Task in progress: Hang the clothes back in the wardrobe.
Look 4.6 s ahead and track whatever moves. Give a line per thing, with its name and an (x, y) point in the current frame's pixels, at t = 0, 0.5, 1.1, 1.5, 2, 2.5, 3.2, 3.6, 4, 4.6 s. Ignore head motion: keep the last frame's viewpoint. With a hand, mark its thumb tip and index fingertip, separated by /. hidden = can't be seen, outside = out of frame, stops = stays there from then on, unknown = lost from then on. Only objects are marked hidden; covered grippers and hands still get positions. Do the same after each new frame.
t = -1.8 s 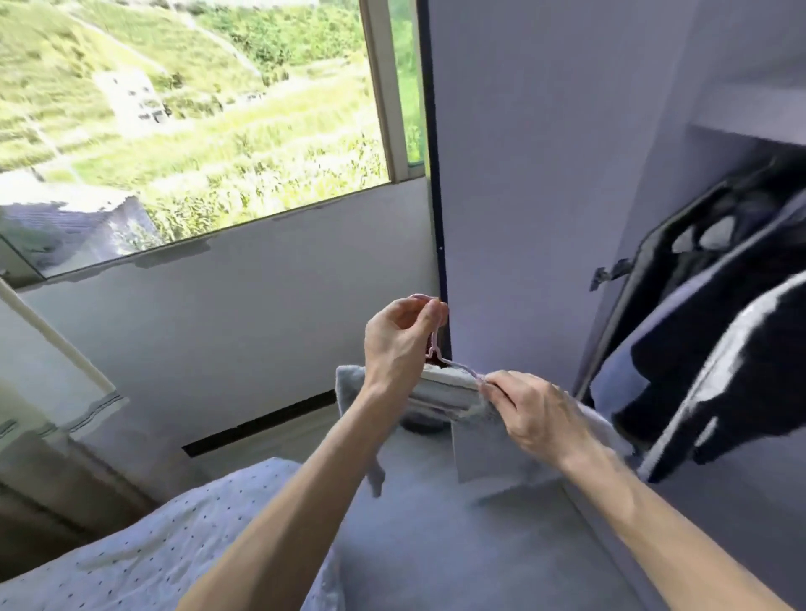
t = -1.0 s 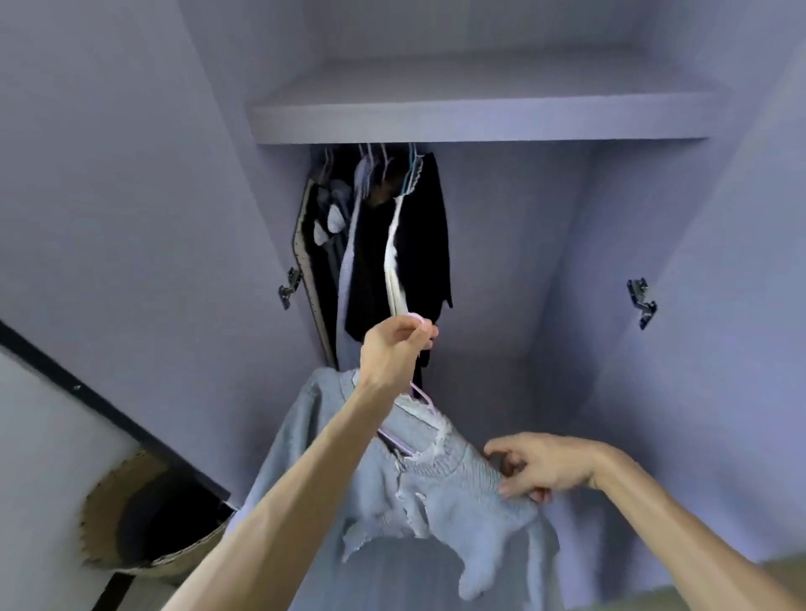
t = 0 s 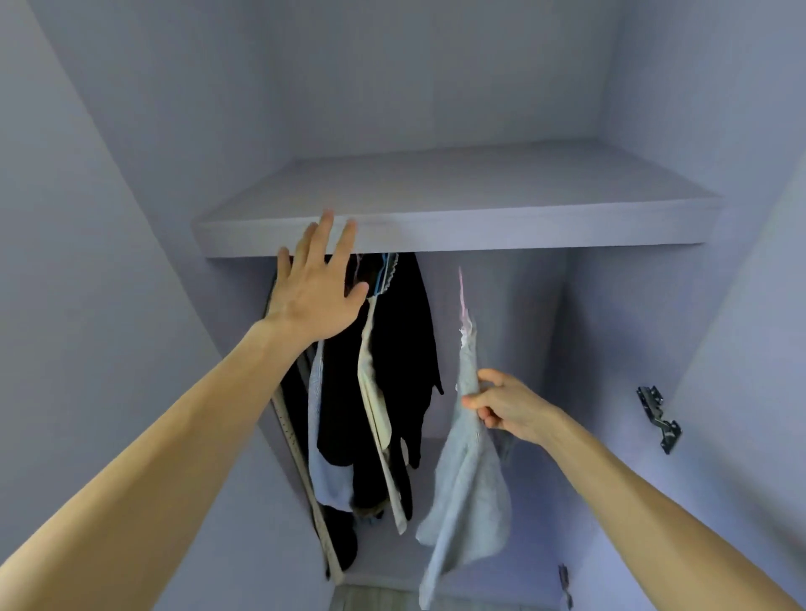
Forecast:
grey knit cardigan on pink hanger: (466, 472) (448, 367) (414, 369) (397, 378) stops
left hand: (366, 279)/(347, 215) (360, 231)/(337, 189) (357, 239)/(332, 198) (309, 451)/(279, 422) outside unknown
right hand: (464, 407)/(464, 387) (426, 314)/(425, 308) (396, 321)/(404, 318) (393, 389)/(383, 371) outside unknown

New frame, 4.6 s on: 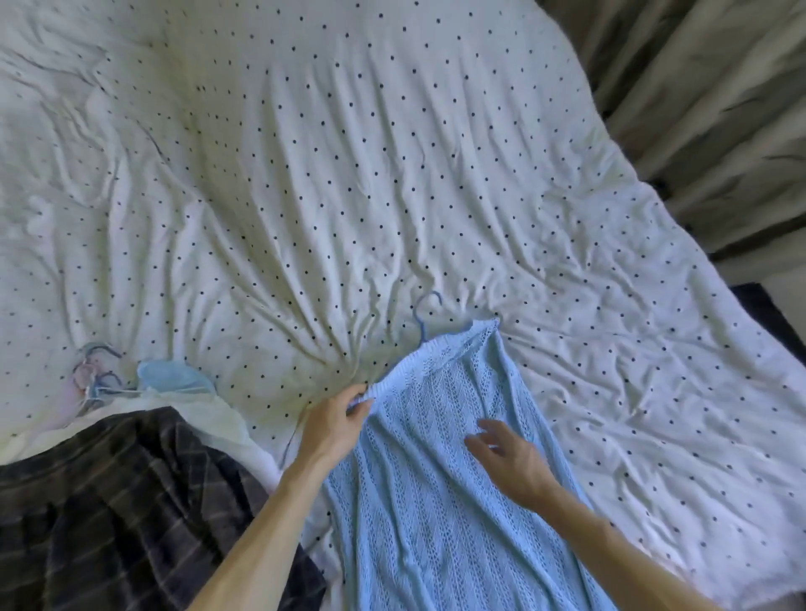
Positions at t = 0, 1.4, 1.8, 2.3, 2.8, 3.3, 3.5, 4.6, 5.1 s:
light blue knit sweater on blue hanger: (447, 485) outside outside outside outside outside hidden hidden hidden

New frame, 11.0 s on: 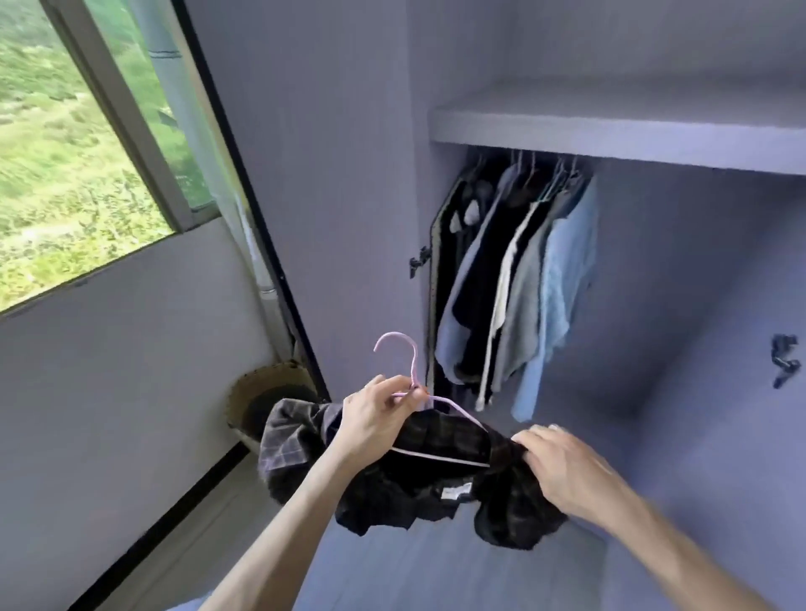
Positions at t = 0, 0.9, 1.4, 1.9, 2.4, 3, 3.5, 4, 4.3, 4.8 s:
dark plaid pleated skirt on pink hanger: (422, 476) (579, 538) (592, 362) (604, 297) (602, 299) (610, 306) stops
left hand: (422, 388)/(422, 393) (554, 387)/(555, 352) (596, 196)/(605, 144) (615, 145)/(621, 106) (612, 148)/(617, 109) (420, 385)/(403, 358) outside unknown
right hand: (528, 453)/(516, 455) (600, 480)/(596, 459) (623, 301)/(633, 286) (633, 229)/(647, 218) (620, 244)/(634, 235) (503, 335)/(490, 315) outside unknown

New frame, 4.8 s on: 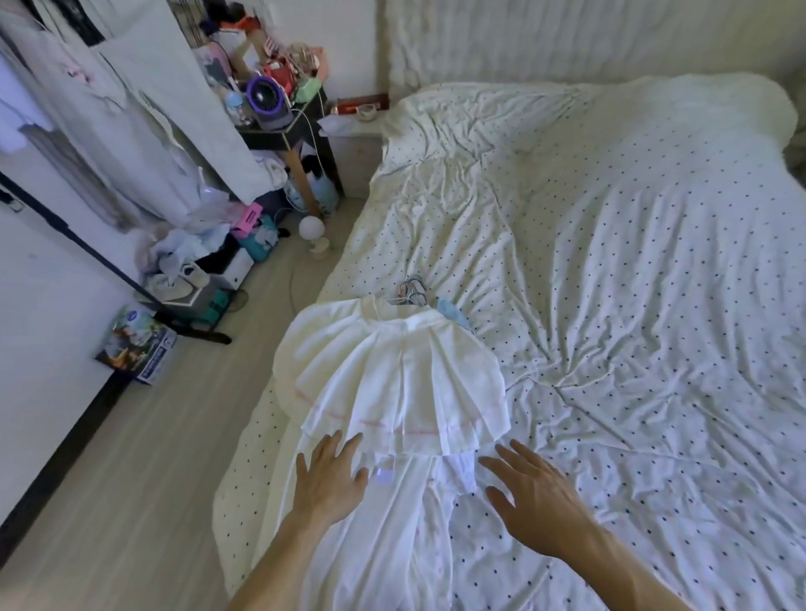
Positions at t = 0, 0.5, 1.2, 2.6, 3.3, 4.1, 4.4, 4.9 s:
short white pleated skirt on white hanger: (393, 378) (393, 378) (389, 379) outside hidden hidden hidden hidden
left hand: (363, 461)/(358, 427) (347, 320)/(347, 304) (347, 298)/(347, 299) outside unknown
right hand: (487, 480)/(479, 448) (408, 372)/(412, 351) (396, 364)/(411, 366) outside unknown

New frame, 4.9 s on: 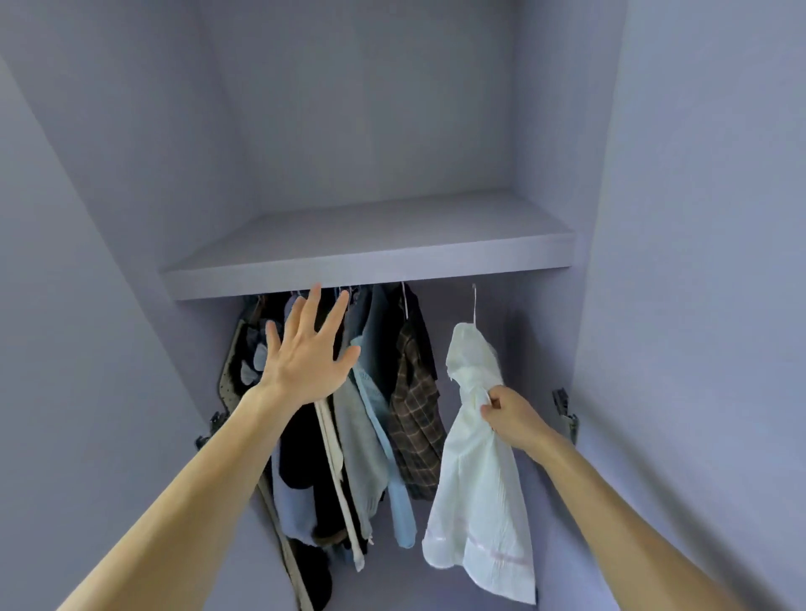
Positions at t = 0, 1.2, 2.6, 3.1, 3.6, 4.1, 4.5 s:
short white pleated skirt on white hanger: (481, 472) (432, 379) hidden hidden hidden hidden hidden
left hand: (356, 342)/(341, 287) (362, 281)/(347, 242) unknown
right hand: (486, 405)/(490, 413) (425, 357)/(426, 354) unknown

